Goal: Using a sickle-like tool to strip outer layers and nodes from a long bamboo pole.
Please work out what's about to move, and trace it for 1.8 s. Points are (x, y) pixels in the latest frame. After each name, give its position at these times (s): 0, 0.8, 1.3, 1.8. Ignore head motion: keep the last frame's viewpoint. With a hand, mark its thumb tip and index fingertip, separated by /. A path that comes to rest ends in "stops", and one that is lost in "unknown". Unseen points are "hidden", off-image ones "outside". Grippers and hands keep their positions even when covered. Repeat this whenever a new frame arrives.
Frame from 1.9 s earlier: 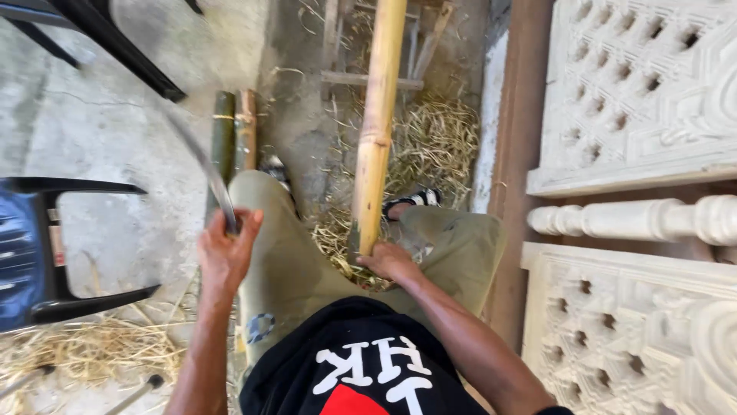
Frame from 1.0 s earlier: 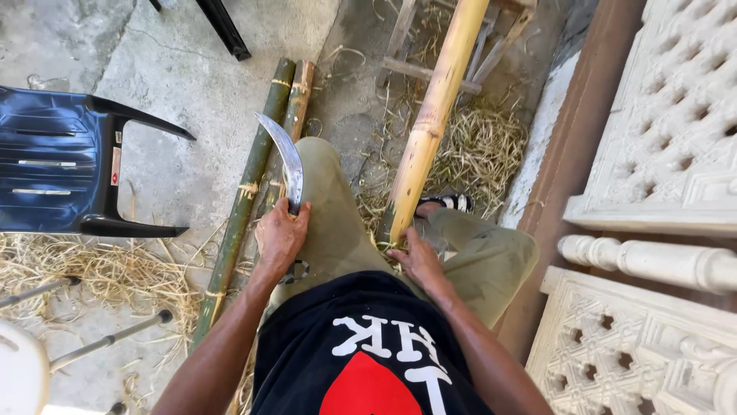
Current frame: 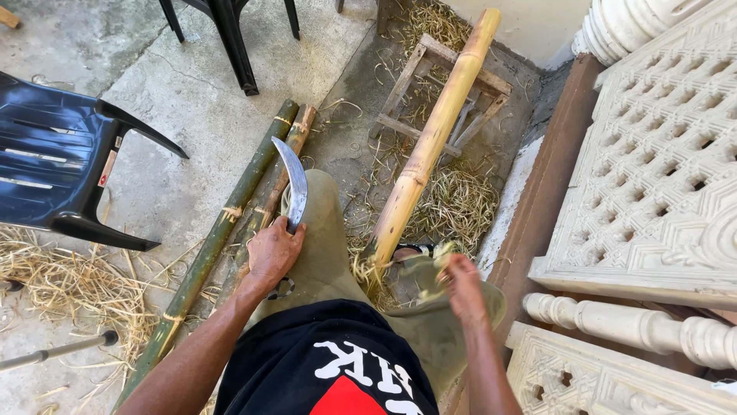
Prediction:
curved sickle knife: (296, 184) (309, 186) (311, 182) (310, 178)
handful of bamboo shavings: hidden (359, 271) (386, 289) (444, 251)
left hand: (303, 227)/(287, 233) (315, 226)/(299, 232) (317, 224)/(300, 230) (319, 221)/(303, 225)
right hand: (447, 259)/(442, 258) (359, 281)/(356, 269) (385, 279)/(382, 281) (507, 255)/(540, 249)

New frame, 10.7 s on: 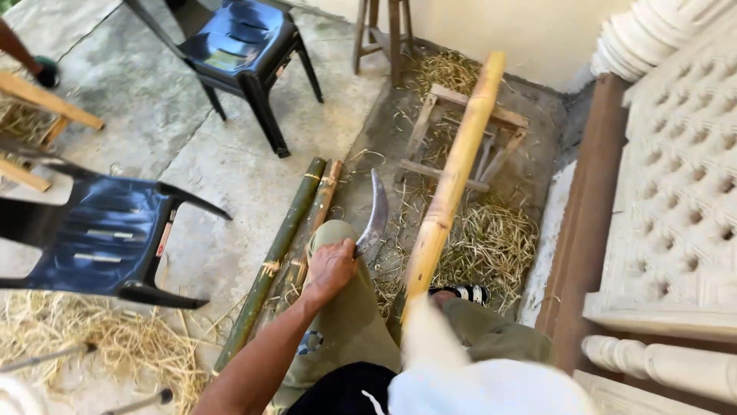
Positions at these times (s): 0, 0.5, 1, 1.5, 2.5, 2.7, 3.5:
curved sickle knife: (378, 214) (393, 174) (424, 203) (409, 151) outside outside (509, 204)
white cloth towel: (478, 378) (477, 302) (317, 296) (353, 298) outside outside (472, 279)
left hand: (356, 255)/(349, 251) (370, 205)/(370, 209) (395, 215)/(393, 218) (423, 185)/(411, 195) outside outside (485, 266)/(458, 250)
right hand: (395, 393)/(383, 364) (404, 253)/(394, 246) (308, 361)/(299, 336) (443, 295)/(426, 281) (472, 245)/(473, 253) (452, 272)/(454, 273) (480, 290)/(484, 263)

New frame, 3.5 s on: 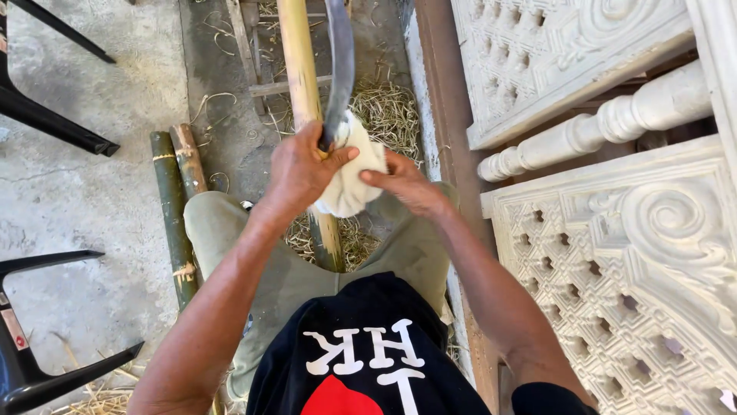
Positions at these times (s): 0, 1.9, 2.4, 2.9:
curved sickle knife: (342, 75) (201, 144) (191, 353) (224, 379)
long partly peeled bamboo pole: (306, 110) (306, 110) (306, 110) (309, 157)
left hand: (352, 151)/(320, 149) (241, 194)/(228, 201) (234, 368)/(231, 372) outside/(260, 406)
right hand: (364, 177)/(361, 149) (633, 113)/(619, 90) (343, 214)/(355, 199) (313, 239)/(342, 224)

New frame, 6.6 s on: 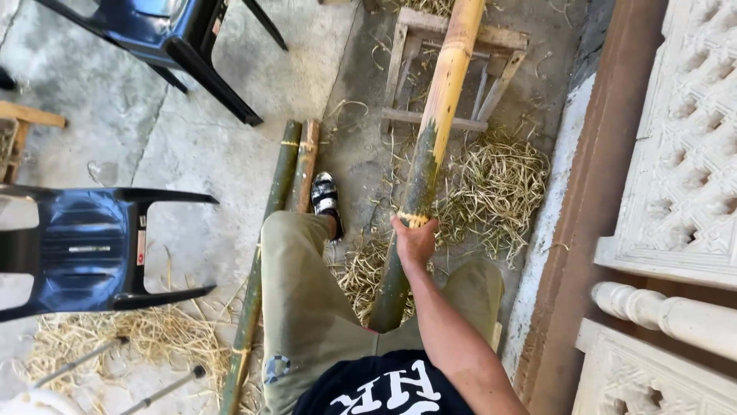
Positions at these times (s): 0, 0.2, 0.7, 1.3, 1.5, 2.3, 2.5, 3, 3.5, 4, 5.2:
curved sickle knife: hidden (226, 366) (263, 206) (374, 148) (421, 175) (449, 118) (441, 149) (428, 220) (431, 172) (444, 142) (434, 152)
long partly peeled bamboo pole: (428, 156) (429, 164) (418, 165) (421, 181) stops
right hand: (392, 215)/(422, 219) (392, 215)/(426, 216) (382, 221)/(415, 221) (452, 230)/(455, 226) (499, 193)/(508, 190) (459, 125)/(472, 133) (451, 157)/(463, 167) (437, 229)/(450, 237) (443, 182)/(452, 191) (454, 150)/(463, 160) (444, 158)/(455, 168)

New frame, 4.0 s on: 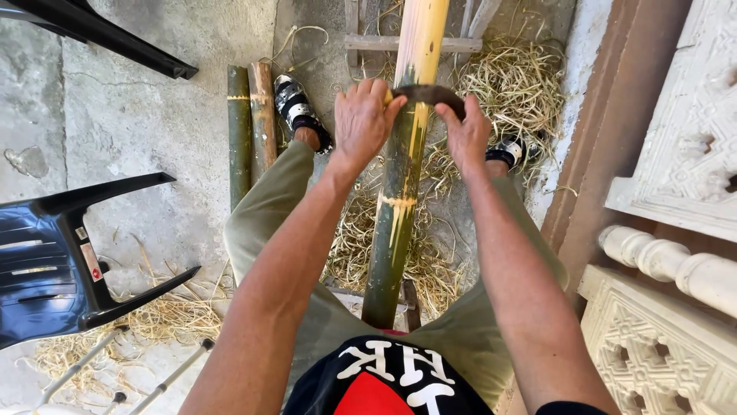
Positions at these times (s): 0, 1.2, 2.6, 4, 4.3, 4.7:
curved sickle knife: (424, 93) (413, 107) (376, 253) (379, 270) (383, 204) (412, 53)
left hand: (405, 98)/(384, 99) (390, 111)/(372, 112) (357, 262)/(344, 252) (357, 276)/(343, 267) (361, 212)/(347, 206) (391, 61)/(373, 62)
right hand: (438, 103)/(453, 110) (428, 114)/(443, 123) (396, 268)/(408, 275) (399, 281)/(418, 287) (405, 214)/(417, 223) (428, 66)/(448, 73)

